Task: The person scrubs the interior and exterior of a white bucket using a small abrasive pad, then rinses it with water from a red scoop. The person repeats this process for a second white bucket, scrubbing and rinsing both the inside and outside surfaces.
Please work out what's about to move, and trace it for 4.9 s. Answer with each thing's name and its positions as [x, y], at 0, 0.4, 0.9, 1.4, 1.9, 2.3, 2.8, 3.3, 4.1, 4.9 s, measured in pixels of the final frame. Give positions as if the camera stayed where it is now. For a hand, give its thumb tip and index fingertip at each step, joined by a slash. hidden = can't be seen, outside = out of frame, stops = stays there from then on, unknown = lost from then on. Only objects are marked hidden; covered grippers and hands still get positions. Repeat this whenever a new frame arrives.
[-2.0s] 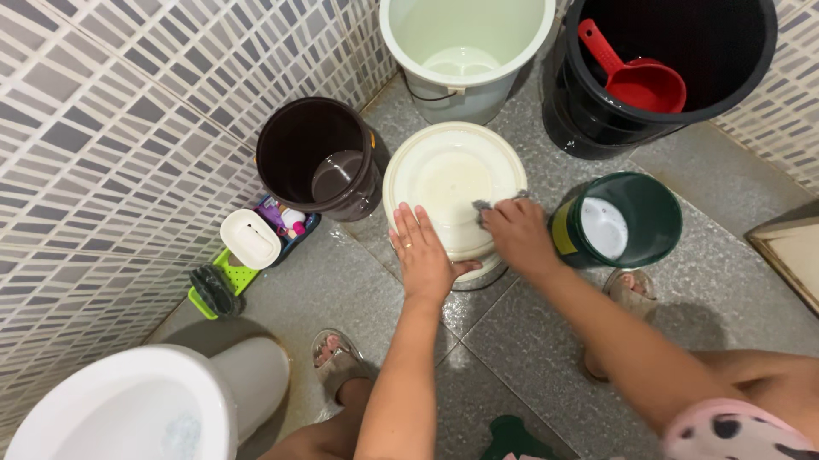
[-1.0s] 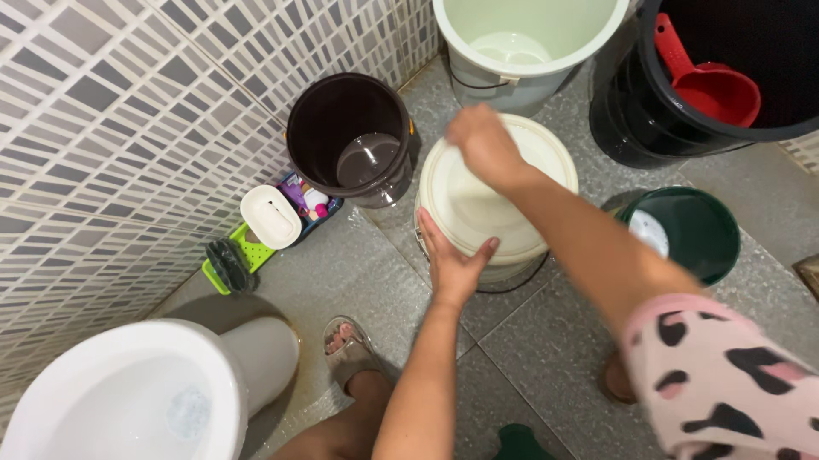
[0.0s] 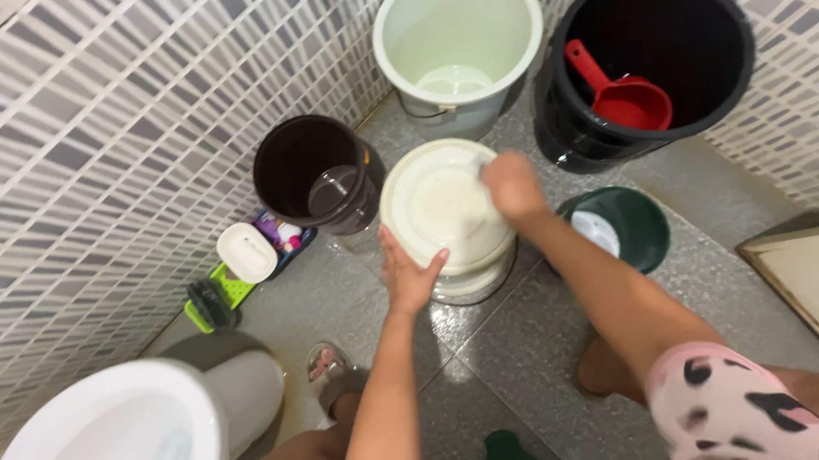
white plastic bucket: [450, 215] [450, 215] [450, 215] [450, 215] [450, 215] [450, 215] [450, 215] [450, 231] [467, 196] [449, 262]
red water scoop: [627, 100] [627, 100] [606, 98] [628, 39] [439, 80] [374, 118] [344, 145] [404, 105] [343, 113] [320, 124]
small grey scouring pad: [486, 167] [535, 181] stops
left hand: [447, 255]/[378, 228] [487, 201]/[446, 171] [493, 184]/[451, 155] [485, 191]/[464, 160] [523, 210]/[518, 185] [516, 193]/[511, 168] [386, 197]/[377, 196] [399, 265]/[396, 270] [388, 244]/[382, 244] [410, 184]/[412, 179]
right hand: [484, 186]/[486, 185] [608, 89]/[613, 71] [628, 86]/[623, 71] [641, 65]/[635, 60] [470, 108]/[465, 100] [413, 132]/[401, 115] [390, 151]/[379, 138] [433, 121]/[434, 104] [379, 131]/[369, 123] [374, 138]/[365, 133]

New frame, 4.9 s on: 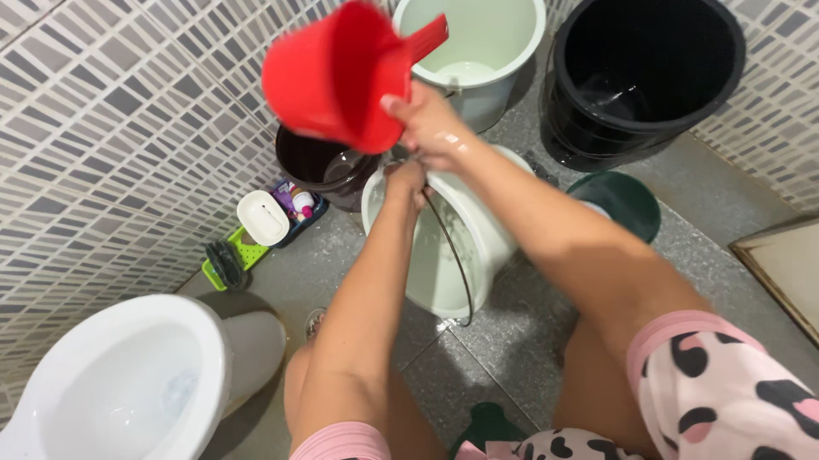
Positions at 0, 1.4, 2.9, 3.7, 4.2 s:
white plastic bucket: [450, 233] [498, 156] [496, 175] [504, 169] [502, 160]
red water scoop: [342, 77] [625, 87] [511, 46] [628, 72] [628, 72]
left hand: [420, 157]/[423, 154] [607, 192]/[567, 142] [484, 107]/[491, 103] [429, 142]/[421, 135] [468, 111]/[467, 91]
right hand: [390, 98]/[381, 93] [642, 107]/[653, 65] [515, 62]/[506, 64] [541, 76]/[533, 74] [466, 138]/[457, 131]

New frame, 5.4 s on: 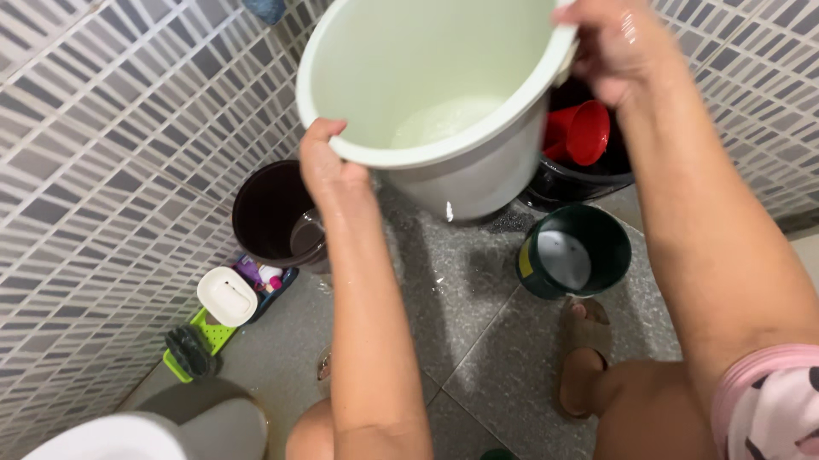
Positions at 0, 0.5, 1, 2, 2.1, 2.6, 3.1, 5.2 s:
white plastic bucket: [442, 96] [490, 61] [557, 15] [399, 89] [414, 93] [422, 96] [438, 83] [438, 83]
white plastic bucket with rust mark: hidden [411, 52] [429, 178] [416, 293] [416, 293] [416, 293] [415, 277] [429, 192]
left hand: [333, 119]/[330, 102] [434, 122]/[433, 96] [440, 171]/[447, 170] [368, 151]/[360, 148] [374, 156]/[364, 152] [395, 151]/[390, 152] [433, 215]/[429, 204] [492, 148]/[481, 127]

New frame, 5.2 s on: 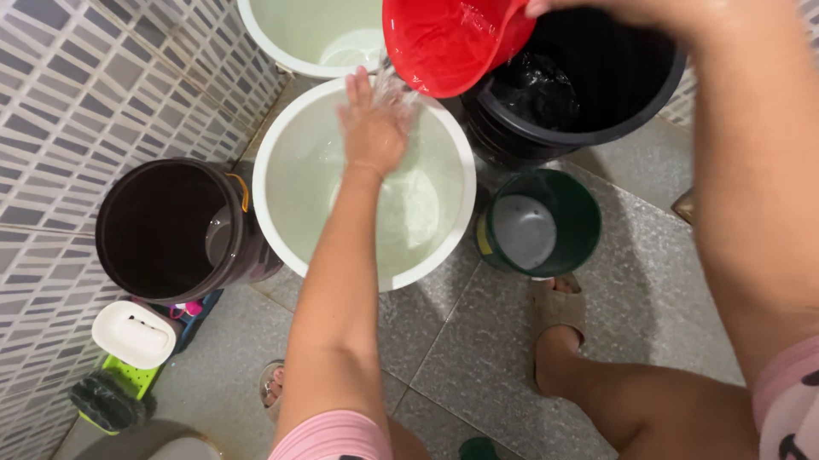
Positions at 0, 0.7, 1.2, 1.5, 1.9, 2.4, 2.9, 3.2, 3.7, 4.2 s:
white plastic bucket with rust mark: [365, 181] [386, 190] [376, 189] [380, 188] [400, 194] [388, 201] [395, 202] [383, 198] [387, 172] [325, 212]
left hand: [430, 120]/[415, 94] [269, 129]/[274, 128] [412, 148]/[419, 141] [298, 161]/[283, 140] [313, 192]/[316, 163] [328, 172]/[340, 132] [321, 179]/[332, 135] [312, 175]/[322, 136] [307, 167]/[305, 139] [252, 260]/[246, 244]

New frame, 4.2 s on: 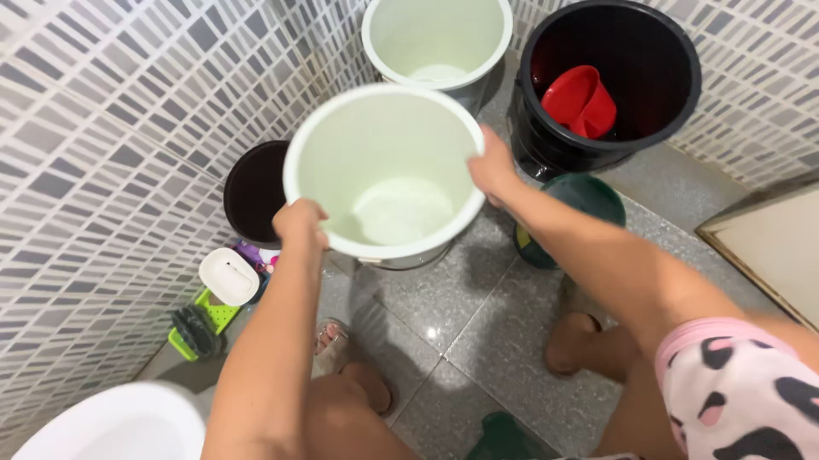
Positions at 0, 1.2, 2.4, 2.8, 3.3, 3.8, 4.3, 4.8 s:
white plastic bucket with rust mark: [386, 176] [414, 72] [350, 79] [434, 170] [433, 166] [439, 166] [431, 167] [434, 182]
red water scoop: [580, 102] [580, 102] [580, 102] [566, 91] [578, 100] [607, 9] outside [366, 43]
left hand: [324, 209]/[320, 197] [326, 104]/[316, 77] [358, 124]/[379, 45] [429, 194]/[444, 157] [431, 199]/[458, 176] [472, 163]/[443, 128] [481, 152]/[470, 127] [441, 152]/[427, 125]
right hand: [475, 160]/[470, 129] outside [459, 138]/[469, 142] [570, 107]/[576, 105] [582, 140]/[582, 139] [659, 12]/[647, 33] [482, 69]/[480, 32] [403, 124]/[386, 96]

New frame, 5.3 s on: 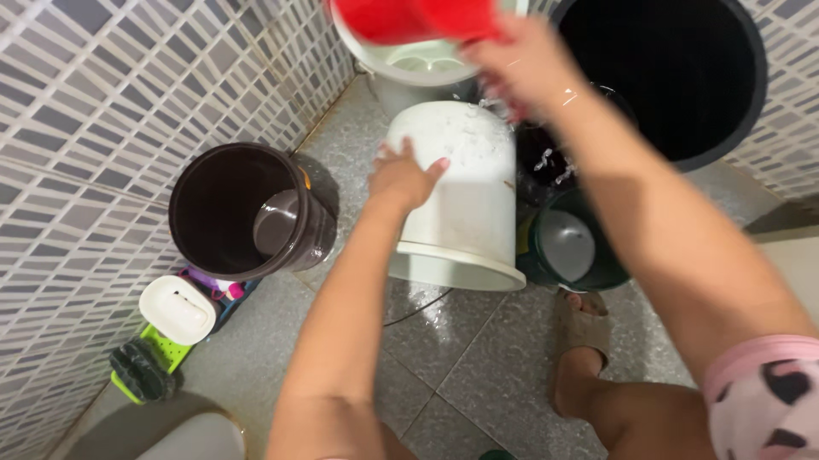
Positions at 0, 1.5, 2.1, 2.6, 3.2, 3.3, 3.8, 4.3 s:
white plastic bucket with rust mark: [454, 198] [413, 191] [409, 200] [377, 204] [404, 208] [396, 208] [395, 214] [404, 198]
red water scoop: [416, 19] outside [272, 109] [204, 163] [447, 51] [496, 33] [363, 18] [502, 18]
left hand: [442, 167]/[402, 142] [424, 274]/[456, 196] [428, 242]/[435, 178] [349, 209]/[346, 205] [370, 250]/[360, 237] [369, 276]/[365, 258] [365, 299]/[364, 275] [366, 278]/[364, 258]
right hand: [473, 59]/[472, 53] outside/[674, 10] [369, 85]/[353, 94] [309, 91]/[301, 97] [486, 1]/[474, 12] outside [355, 27]/[351, 20] outside/[457, 15]

